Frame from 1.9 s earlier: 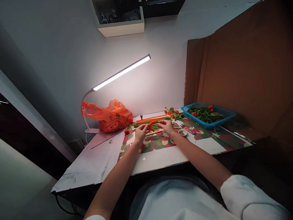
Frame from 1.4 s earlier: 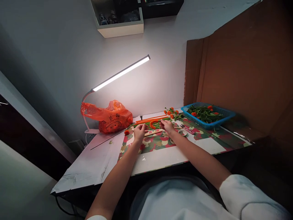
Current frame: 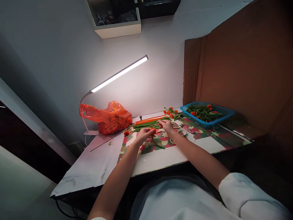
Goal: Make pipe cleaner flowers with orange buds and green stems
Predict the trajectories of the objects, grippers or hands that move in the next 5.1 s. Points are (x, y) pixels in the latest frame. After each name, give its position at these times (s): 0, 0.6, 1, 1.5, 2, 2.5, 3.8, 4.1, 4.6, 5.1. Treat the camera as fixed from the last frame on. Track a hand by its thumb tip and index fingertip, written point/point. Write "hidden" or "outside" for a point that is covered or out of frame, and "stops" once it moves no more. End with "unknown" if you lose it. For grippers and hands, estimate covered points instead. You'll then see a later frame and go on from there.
left hand: (156, 129)/(156, 133) (158, 129)/(157, 134) (155, 128)/(155, 132) (156, 127)/(156, 131) (156, 131)/(157, 131) (159, 135)/(159, 140) (159, 130)/(157, 133) (157, 130)/(155, 130) (157, 130)/(156, 130) (160, 134)/(160, 133)
right hand: (157, 120)/(158, 124) (163, 114)/(164, 118) (154, 124)/(155, 125) (154, 123)/(155, 126) (154, 121)/(155, 125) (157, 118)/(157, 124) (157, 119)/(159, 123) (156, 121)/(157, 123) (154, 124)/(155, 126) (155, 122)/(157, 124)

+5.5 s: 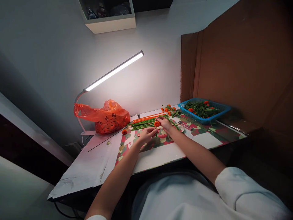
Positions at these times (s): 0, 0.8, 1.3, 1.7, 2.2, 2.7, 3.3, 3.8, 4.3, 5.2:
left hand: (158, 129)/(157, 135) (159, 132)/(156, 137) (156, 128)/(154, 134) (155, 129)/(152, 135) (157, 130)/(155, 135) (156, 126)/(156, 130) stops
right hand: (155, 117)/(157, 120) (154, 118)/(156, 120) (151, 124)/(151, 125) (151, 122)/(152, 123) (153, 120)/(154, 122) (155, 116)/(157, 119) (152, 120)/(154, 122) stops

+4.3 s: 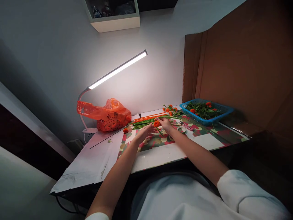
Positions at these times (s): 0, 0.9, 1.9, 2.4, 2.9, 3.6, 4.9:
orange pipe cleaner bud on a green stem: (157, 124) (155, 126) (156, 125) (156, 124) (149, 124) stops
left hand: (154, 124)/(156, 129) (155, 125)/(156, 128) (159, 130)/(155, 134) (158, 130)/(157, 132) (148, 122)/(146, 120) (147, 121)/(143, 121) (149, 123)/(148, 123)
right hand: (155, 117)/(154, 121) (154, 118)/(156, 122) (155, 120)/(156, 121) (155, 118)/(156, 120) (154, 126)/(155, 125) (154, 123)/(157, 123) (154, 123)/(157, 123)

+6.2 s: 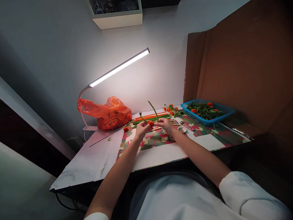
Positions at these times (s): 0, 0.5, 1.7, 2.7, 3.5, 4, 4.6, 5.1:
left hand: (152, 125)/(151, 124) (149, 121)/(150, 121) (152, 122)/(153, 124) (150, 121)/(151, 129) (151, 122)/(149, 129) (153, 124)/(153, 126) (148, 120)/(150, 125) (153, 125)/(152, 124)
right hand: (154, 124)/(160, 125) (155, 122)/(159, 123) (153, 123)/(155, 123) (152, 128)/(149, 125) (152, 128)/(153, 131) (150, 126)/(156, 129) (154, 119)/(153, 126) (152, 123)/(154, 125)

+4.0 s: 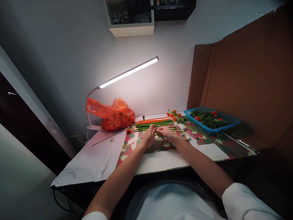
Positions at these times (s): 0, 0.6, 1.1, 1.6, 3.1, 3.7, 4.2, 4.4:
left hand: (156, 129)/(156, 130) (152, 124)/(153, 129) (157, 129)/(156, 129) (159, 131)/(159, 129) (160, 132)/(158, 133) (157, 130)/(154, 131) (156, 127)/(155, 126) (157, 128)/(156, 126)
right hand: (153, 130)/(159, 134) (158, 124)/(157, 130) (156, 127)/(158, 130) (157, 128)/(158, 127) (157, 128)/(155, 129) (154, 129)/(155, 128) (156, 128)/(154, 129) (157, 128)/(155, 128)

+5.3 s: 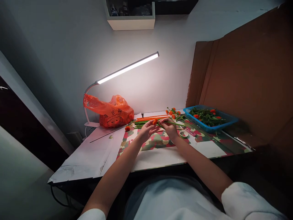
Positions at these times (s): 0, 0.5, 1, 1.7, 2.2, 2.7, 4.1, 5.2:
right hand: (160, 121)/(162, 123) (158, 124)/(160, 123) (159, 123)/(158, 123) (158, 124)/(159, 126) (158, 123)/(158, 124) (157, 124)/(159, 126) (157, 126)/(157, 125) (158, 126)/(156, 126)

